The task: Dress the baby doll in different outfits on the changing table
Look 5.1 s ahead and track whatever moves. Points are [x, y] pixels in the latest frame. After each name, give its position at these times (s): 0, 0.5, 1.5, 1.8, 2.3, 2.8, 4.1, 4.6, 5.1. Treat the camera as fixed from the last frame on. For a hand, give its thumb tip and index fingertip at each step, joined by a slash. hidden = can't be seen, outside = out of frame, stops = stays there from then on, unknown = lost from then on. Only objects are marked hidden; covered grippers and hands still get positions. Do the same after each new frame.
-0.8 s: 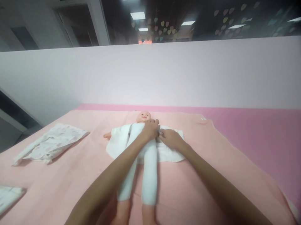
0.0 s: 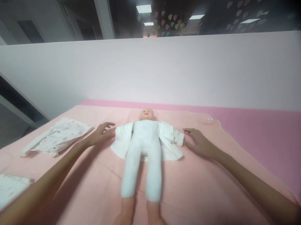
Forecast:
white open baby shirt: [167, 140] [169, 139] [173, 139] [173, 139] [174, 140] [173, 145] [176, 142] stops
white patterned baby pants: [10, 189] [10, 189] [10, 189] [10, 189] [10, 189] [10, 189] outside outside hidden
left hand: [115, 132]/[116, 126] [122, 131]/[126, 125] [118, 138]/[115, 142] [113, 141]/[109, 138] [135, 119]/[135, 121] [141, 119]/[142, 124] outside unknown
right hand: [185, 140]/[184, 130] [181, 133]/[178, 132] [187, 144]/[188, 148] [187, 145]/[191, 143] [168, 120]/[170, 124] [163, 121]/[160, 123] unknown

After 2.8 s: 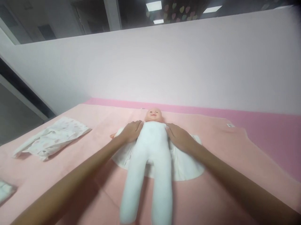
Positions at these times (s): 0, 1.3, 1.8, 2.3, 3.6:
white patterned baby pants: [6, 191] outside outside hidden outside
left hand: [143, 123]/[144, 128] outside unknown

